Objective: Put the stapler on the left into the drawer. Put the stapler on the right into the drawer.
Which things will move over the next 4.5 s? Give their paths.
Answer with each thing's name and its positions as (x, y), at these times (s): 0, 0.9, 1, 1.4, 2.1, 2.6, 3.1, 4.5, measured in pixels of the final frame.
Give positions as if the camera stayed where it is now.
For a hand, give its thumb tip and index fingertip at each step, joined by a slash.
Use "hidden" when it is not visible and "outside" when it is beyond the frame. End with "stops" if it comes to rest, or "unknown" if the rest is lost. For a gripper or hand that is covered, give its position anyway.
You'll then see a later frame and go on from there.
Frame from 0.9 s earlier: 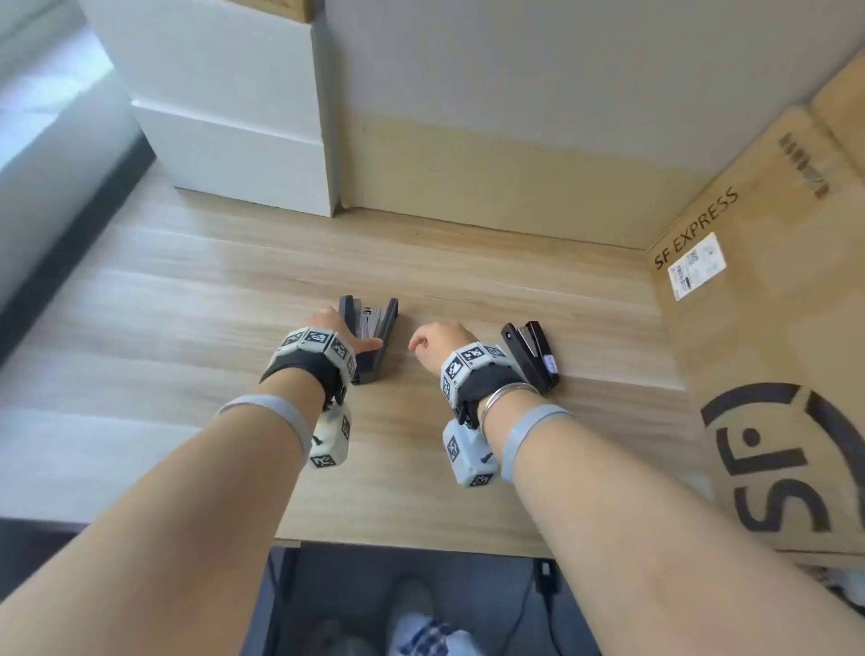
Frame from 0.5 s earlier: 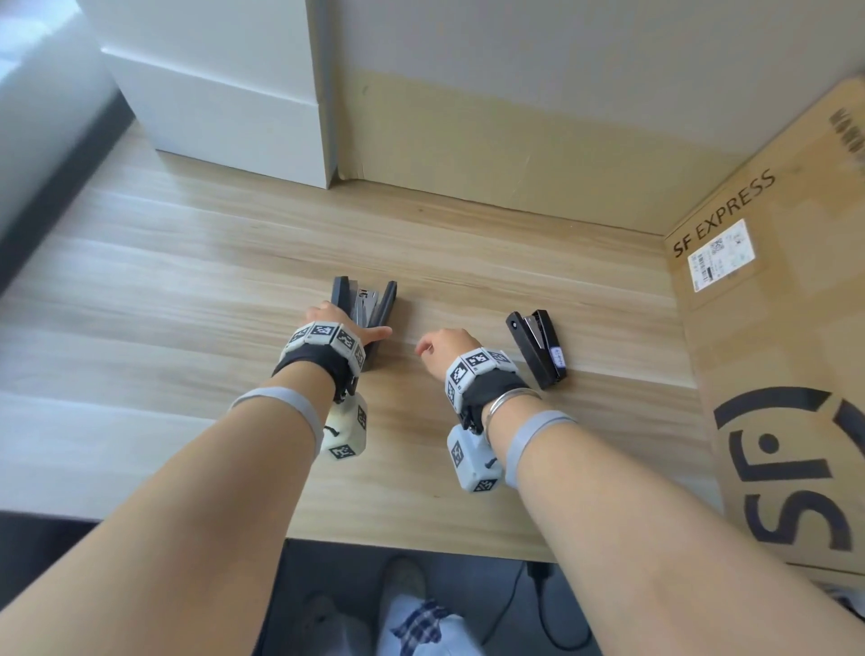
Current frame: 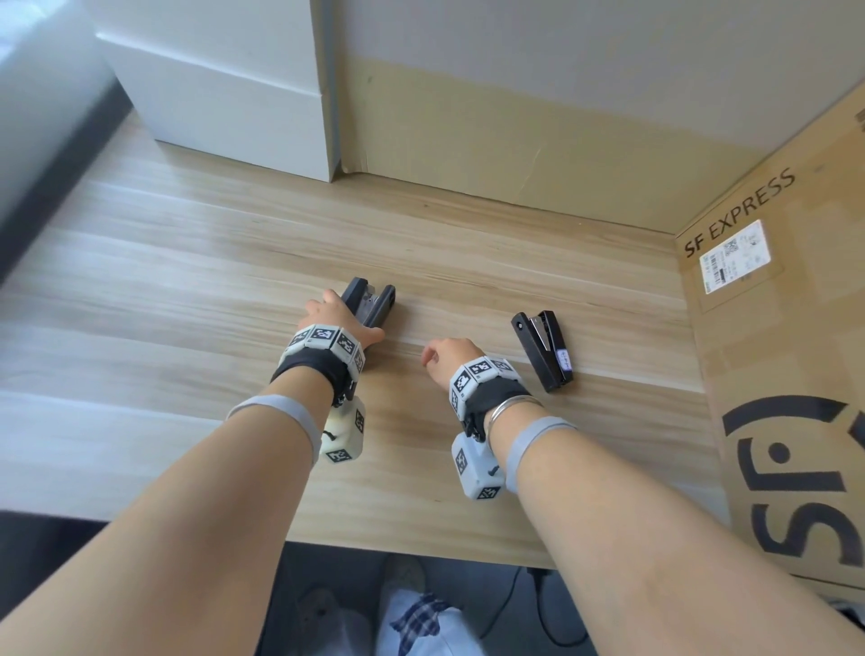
large dark gray stapler: (362, 312) (315, 337) (287, 338) (106, 410) (27, 615) (88, 587) (105, 586) hidden
small black stapler: (543, 349) (543, 349) (543, 349) (543, 349) (543, 349) (543, 349) (543, 349) (559, 341)
left hand: (376, 337)/(335, 312) (317, 380)/(287, 331) (290, 385)/(257, 335) (114, 469)/(49, 415) (20, 650)/outside (76, 621)/(55, 616) (99, 613)/(75, 614) (321, 390)/(324, 382)
right hand: (438, 359)/(419, 366) (398, 368)/(385, 371) (383, 369)/(372, 369) (289, 406)/(287, 397) (207, 435)/(197, 399) (208, 420)/(194, 386) (207, 422)/(194, 384) (504, 351)/(498, 327)

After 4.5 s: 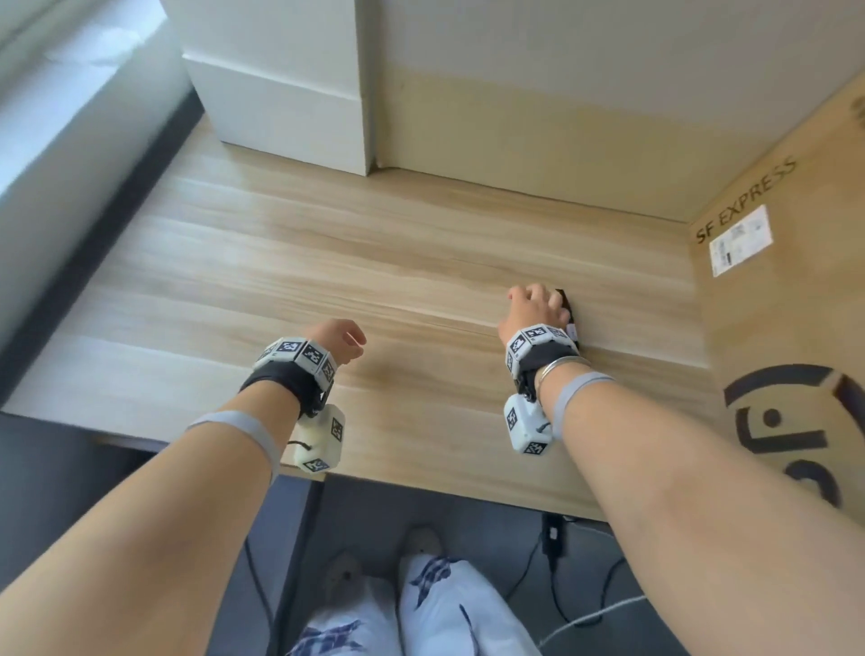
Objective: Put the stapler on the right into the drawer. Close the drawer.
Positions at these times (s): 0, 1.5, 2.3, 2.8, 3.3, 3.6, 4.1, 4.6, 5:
small black stapler: (568, 315) (302, 414) (239, 546) (249, 537) (222, 552) (209, 568) (209, 568) (209, 568) hidden
gray drawer with wooden front: (270, 555) (270, 555) (270, 555) (270, 555) (270, 555) (270, 555) (238, 539) (240, 516) (257, 478)
left hand: (355, 349)/(358, 345) (221, 426)/(233, 422) (142, 569)/(156, 563) (147, 564)/(161, 560) (133, 595)/(148, 588) outside/(102, 651) outside outside (163, 579)/(168, 580)
right hand: (516, 320)/(511, 300) (267, 425)/(296, 376) (223, 542)/(260, 509) (233, 535)/(273, 514) (236, 515)/(245, 524) (194, 498)/(190, 508) (206, 443)/(197, 459) (248, 414)/(249, 429) (285, 390)/(284, 405)

